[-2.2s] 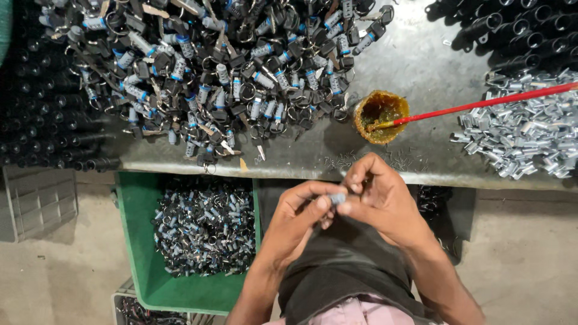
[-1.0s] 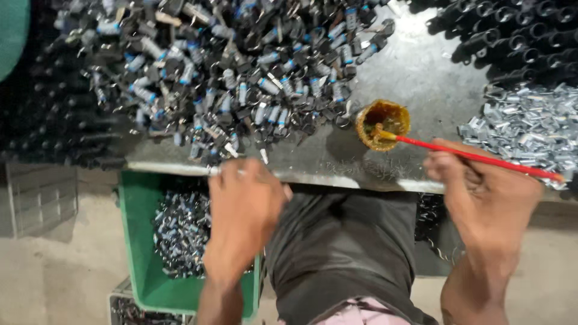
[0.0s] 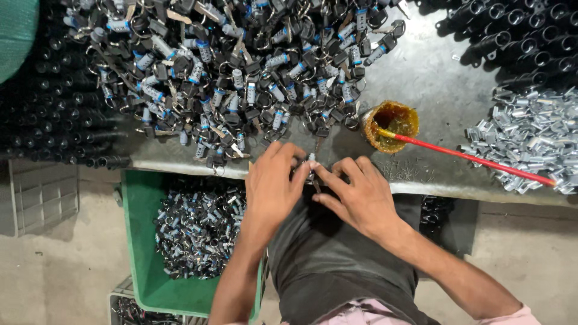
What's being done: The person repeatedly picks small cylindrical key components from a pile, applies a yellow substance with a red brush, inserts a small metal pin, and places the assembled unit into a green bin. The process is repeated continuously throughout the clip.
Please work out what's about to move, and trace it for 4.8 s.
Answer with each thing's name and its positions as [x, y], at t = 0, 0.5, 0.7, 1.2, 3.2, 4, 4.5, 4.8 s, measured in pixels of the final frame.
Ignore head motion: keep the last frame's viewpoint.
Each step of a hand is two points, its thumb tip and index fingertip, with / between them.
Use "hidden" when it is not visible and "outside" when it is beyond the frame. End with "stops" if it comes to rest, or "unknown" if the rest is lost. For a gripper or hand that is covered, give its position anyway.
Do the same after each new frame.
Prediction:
grey lock cylinder with keys: [311, 162] [300, 162] [293, 155] [309, 193] [312, 209] [368, 202] stops
left hand: [312, 164]/[300, 157] [303, 169]/[295, 158] [290, 160]/[289, 153] [332, 197]/[332, 198] [317, 215]/[324, 209] [359, 205]/[368, 198] stops
right hand: [319, 198]/[316, 167] [328, 190]/[322, 177] [337, 194]/[334, 185] [342, 202]/[346, 196] unknown

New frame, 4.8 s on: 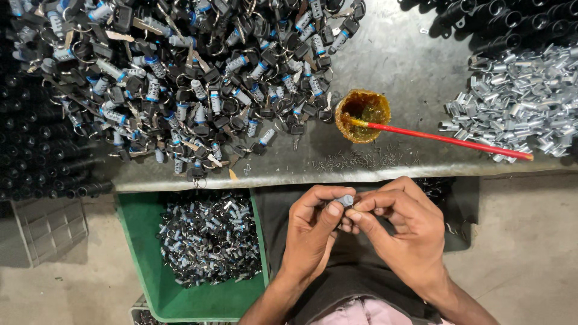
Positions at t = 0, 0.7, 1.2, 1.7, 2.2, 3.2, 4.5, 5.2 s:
red brush: [440, 138] [440, 138] [440, 138] [440, 138] [458, 154] [435, 128] [435, 128] [446, 136]
grey lock cylinder with keys: [345, 201] [349, 206] [347, 205] [355, 216] [328, 179] hidden hidden hidden
grey lock cylinder with keys: [266, 137] [266, 137] [266, 137] [266, 137] [266, 137] [266, 137] [317, 190] [326, 173]
left hand: [336, 205]/[347, 194] [343, 210]/[354, 200] [344, 211]/[351, 199] [345, 214]/[359, 209] [319, 186]/[323, 176] [218, 219]/[208, 214] [306, 198]/[317, 187] [310, 182]/[314, 171]
right hand: [357, 215]/[360, 206] [363, 215]/[370, 206] [359, 214]/[366, 207] [363, 226]/[383, 202] [460, 136]/[460, 134] [348, 203]/[343, 181] [325, 199]/[329, 191] [432, 128]/[437, 119]

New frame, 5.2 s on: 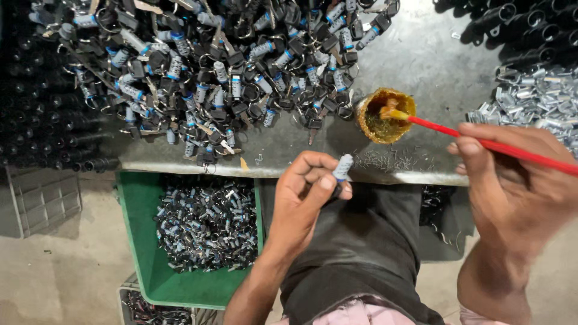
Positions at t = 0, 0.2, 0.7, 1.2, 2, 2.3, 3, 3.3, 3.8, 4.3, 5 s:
red brush: [483, 143] [488, 141] [488, 156] [473, 158] stops
grey lock cylinder with keys: [341, 170] [357, 150] [351, 164] hidden hidden hidden hidden hidden hidden hidden hidden
grey lock cylinder with keys: [269, 116] [269, 116] [269, 116] [274, 115] [307, 174] [309, 180] [319, 177] [328, 182] [340, 196] [343, 199] [336, 183]
left hand: [329, 176]/[333, 166] [342, 156]/[350, 150] [339, 170]/[358, 161] [280, 123]/[264, 115] [308, 175]/[315, 175] [325, 182]/[323, 183] [314, 180]/[321, 169] [321, 188]/[331, 180] [331, 196]/[344, 190] [332, 198]/[346, 195] [324, 189]/[334, 177]
right hand: [464, 134]/[470, 126] [486, 135]/[488, 131] [489, 154]/[486, 150] [342, 183]/[340, 160] [334, 188]/[334, 180] [334, 191]/[338, 182] [330, 188]/[337, 182] [338, 193]/[343, 186] [341, 203]/[358, 193] [344, 210]/[359, 191] [438, 162]/[460, 134]

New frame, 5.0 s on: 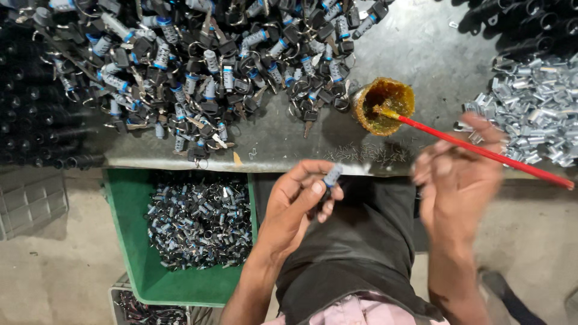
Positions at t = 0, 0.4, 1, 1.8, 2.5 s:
red brush: [473, 148] [496, 136] [440, 158] stops
grey lock cylinder with keys: [331, 178] [352, 144] [301, 201] hidden hidden
grey lock cylinder with keys: hidden hidden hidden [309, 115] [318, 178]
left hand: [320, 184]/[330, 171] [337, 151]/[345, 145] [291, 200]/[309, 175] [307, 114]/[299, 98] [322, 176]/[318, 174]
right hand: [435, 153]/[456, 125] [498, 136]/[497, 133] [410, 166]/[410, 150] [323, 185]/[319, 177] [332, 188]/[336, 181]

